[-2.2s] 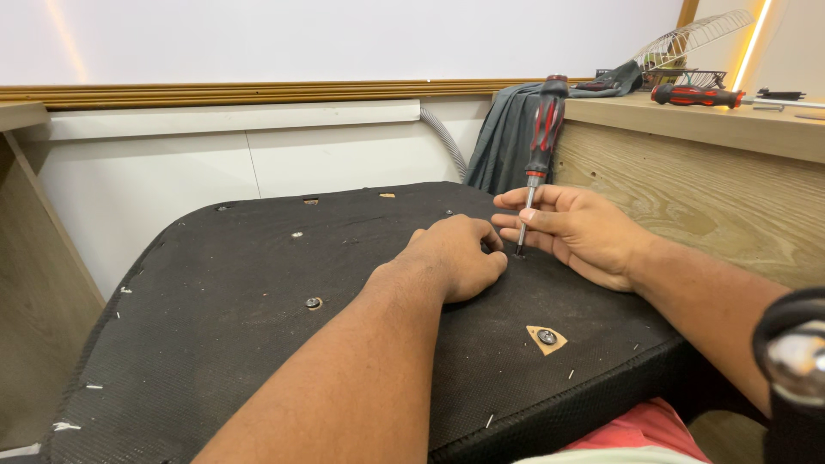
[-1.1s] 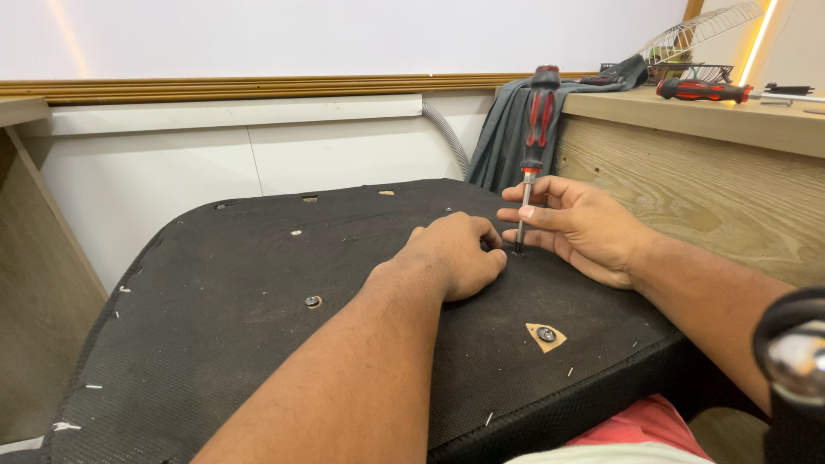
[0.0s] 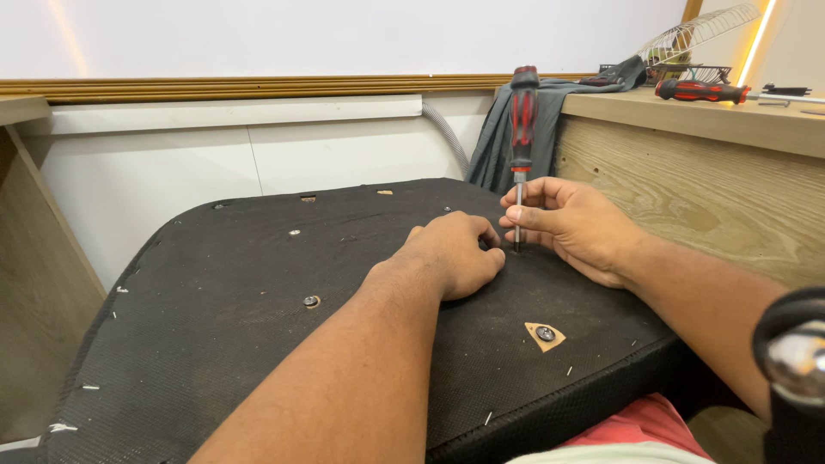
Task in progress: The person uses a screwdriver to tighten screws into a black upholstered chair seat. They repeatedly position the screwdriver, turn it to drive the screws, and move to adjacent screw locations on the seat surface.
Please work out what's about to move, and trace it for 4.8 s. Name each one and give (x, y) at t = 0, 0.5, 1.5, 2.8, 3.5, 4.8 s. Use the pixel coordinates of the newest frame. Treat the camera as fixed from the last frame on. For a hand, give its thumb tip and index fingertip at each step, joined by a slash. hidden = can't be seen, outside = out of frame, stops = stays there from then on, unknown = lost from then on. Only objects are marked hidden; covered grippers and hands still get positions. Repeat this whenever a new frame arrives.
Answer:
red and black screwdriver: (521, 151) (515, 143) (335, 141) (355, 154) (405, 126) (491, 133)
small dark screw: (517, 251) (532, 259) stops
round-head metal screw: (311, 300) (311, 300) (351, 278) (342, 286) hidden hidden
left hand: (493, 259)/(492, 249) (482, 251)/(478, 242) (350, 275)/(334, 277) (308, 268)/(307, 254) (349, 287)/(329, 273) (378, 172)/(365, 216)
right hand: (515, 208)/(507, 200) (503, 201)/(500, 189) (341, 232)/(328, 212) (336, 232)/(332, 225) (367, 187)/(366, 182) (461, 165)/(459, 166)

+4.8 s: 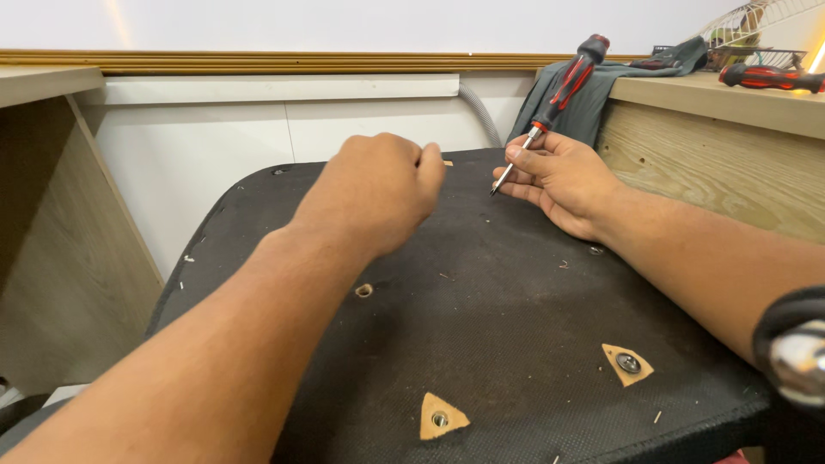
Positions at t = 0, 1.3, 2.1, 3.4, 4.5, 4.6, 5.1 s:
red and black screwdriver: (549, 113) (527, 124) (512, 129) (530, 114) (541, 123) (550, 127) (548, 133)
round-head metal screw: hidden (500, 219) hidden (506, 197) (505, 201) (505, 201) (498, 199)
left hand: (431, 150)/(413, 196) (504, 221)/(494, 200) (500, 228)/(488, 214) (488, 220)/(487, 209) (472, 227)/(482, 212) stops
right hand: (513, 147)/(510, 149) (509, 173)/(507, 158) (501, 168)/(487, 174) (507, 165)/(505, 165) (513, 170)/(512, 172) (514, 170)/(512, 175) (511, 181)/(506, 177)

